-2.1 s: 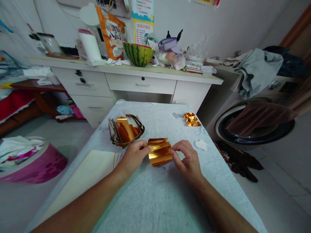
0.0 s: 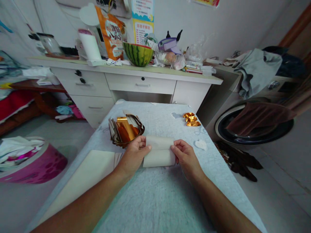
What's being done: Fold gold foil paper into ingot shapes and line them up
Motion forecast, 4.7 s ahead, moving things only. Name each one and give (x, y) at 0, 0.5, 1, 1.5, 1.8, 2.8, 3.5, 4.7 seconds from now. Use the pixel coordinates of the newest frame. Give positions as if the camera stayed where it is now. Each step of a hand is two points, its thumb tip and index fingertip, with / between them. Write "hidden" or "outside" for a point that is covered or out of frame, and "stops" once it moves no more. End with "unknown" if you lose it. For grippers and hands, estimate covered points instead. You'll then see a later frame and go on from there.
gold foil paper sheet with white back: (159, 151) (160, 159) (161, 161) (160, 162) (160, 162) (161, 159) stops
left hand: (152, 145)/(151, 141) (149, 153)/(150, 142) (153, 158)/(157, 162) (150, 160)/(161, 160) (152, 164)/(160, 160) (158, 172)/(161, 162) (152, 162)/(152, 165) (154, 158)/(155, 161)
right hand: (171, 146)/(173, 148) (171, 154)/(171, 148) (171, 161)/(169, 158) (169, 174)/(163, 162) (172, 171)/(163, 162) (171, 167)/(168, 166) (171, 157)/(169, 159) (171, 158)/(170, 156)

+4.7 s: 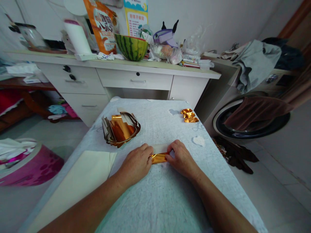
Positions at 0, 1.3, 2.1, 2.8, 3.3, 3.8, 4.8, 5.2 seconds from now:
gold foil paper sheet with white back: (159, 155) (159, 156) (158, 156) (157, 156) (153, 157) (152, 158) (157, 156) (157, 156)
left hand: (151, 157)/(152, 160) (149, 157)/(152, 158) (149, 157)/(153, 157) (149, 156)/(150, 156) (147, 156)/(146, 156) (147, 159)/(148, 159) (142, 163)/(148, 160) (141, 164)/(148, 160)
right hand: (169, 155)/(168, 154) (166, 154)/(169, 148) (167, 153)/(169, 148) (166, 154)/(164, 155) (160, 156)/(160, 159) (156, 157)/(159, 157) (165, 159)/(167, 146) (176, 156)/(171, 145)

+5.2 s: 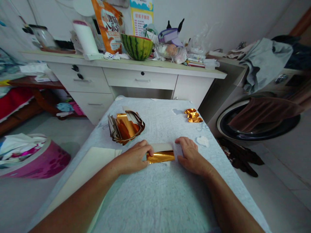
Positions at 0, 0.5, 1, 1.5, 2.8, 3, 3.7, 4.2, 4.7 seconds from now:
left hand: (145, 161)/(152, 158) (152, 166)/(153, 156) (154, 155)/(159, 157) (151, 147)/(156, 147) (158, 159)/(163, 158) (158, 160)/(162, 158) (157, 160)/(162, 161) (155, 161)/(159, 162) (157, 159)/(158, 162)
right hand: (180, 155)/(175, 144) (172, 161)/(167, 155) (173, 157)/(167, 155) (173, 154)/(169, 154) (167, 163)/(165, 160) (167, 169)/(164, 162) (165, 166)/(161, 168) (167, 160)/(165, 163) (167, 161)/(167, 163)

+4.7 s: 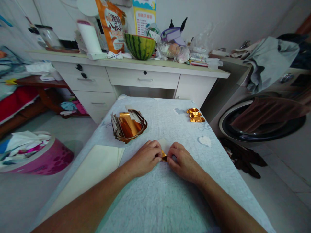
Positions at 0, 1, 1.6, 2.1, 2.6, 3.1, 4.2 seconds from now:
left hand: (160, 158)/(161, 161) (161, 156)/(160, 160) (160, 157)/(160, 159) (160, 157)/(161, 160) (159, 157)/(161, 159) (159, 157)/(161, 159) (158, 157)/(163, 152)
right hand: (169, 160)/(169, 162) (167, 157)/(169, 161) (167, 157)/(169, 161) (167, 158)/(170, 161) (167, 158)/(169, 158) (164, 158)/(168, 157) (170, 153)/(172, 147)

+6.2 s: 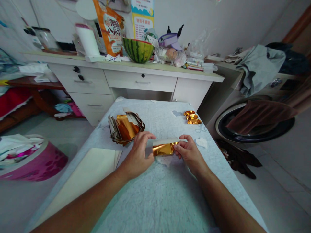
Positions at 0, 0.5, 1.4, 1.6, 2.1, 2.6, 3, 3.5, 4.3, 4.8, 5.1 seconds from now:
gold foil paper sheet with white back: (164, 148) (167, 152) (170, 162) (170, 163) (167, 158) stops
left hand: (150, 153)/(156, 139) (162, 161)/(166, 163) (166, 172)/(168, 173) (165, 172)/(166, 174) (163, 171)/(164, 173) (162, 170)/(162, 173) (160, 167)/(159, 171) (160, 167)/(159, 170) (159, 167)/(160, 168) (160, 168)/(161, 167) (160, 168)/(161, 166)
right hand: (174, 145)/(181, 139) (172, 149)/(176, 143) (175, 155)/(172, 155) (175, 157)/(171, 161) (172, 172)/(168, 172) (169, 169)/(168, 171) (169, 167)/(170, 170) (169, 166)/(170, 169) (168, 166)/(168, 166) (165, 167)/(168, 166) (167, 167)/(168, 161)

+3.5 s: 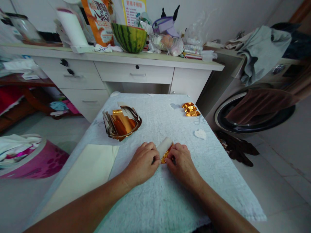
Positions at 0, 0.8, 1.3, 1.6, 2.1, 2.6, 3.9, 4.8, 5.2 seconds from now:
gold foil paper sheet with white back: (165, 151) (164, 150) (165, 150) (166, 150) (166, 151) (167, 151) (166, 138) (158, 148) (157, 148)
left hand: (158, 160)/(158, 163) (157, 160)/(158, 161) (159, 161)/(160, 160) (158, 161)/(160, 159) (156, 160)/(160, 160) (157, 160)/(160, 161) (158, 141)/(153, 132) (153, 139)/(153, 138) (154, 140)/(157, 138)
right hand: (168, 159)/(169, 162) (167, 159)/(167, 158) (164, 160)/(167, 159) (166, 159)/(166, 154) (175, 160)/(164, 150) (179, 145)/(178, 146) (170, 141)/(171, 137) (168, 163)/(161, 142) (165, 163)/(156, 149)

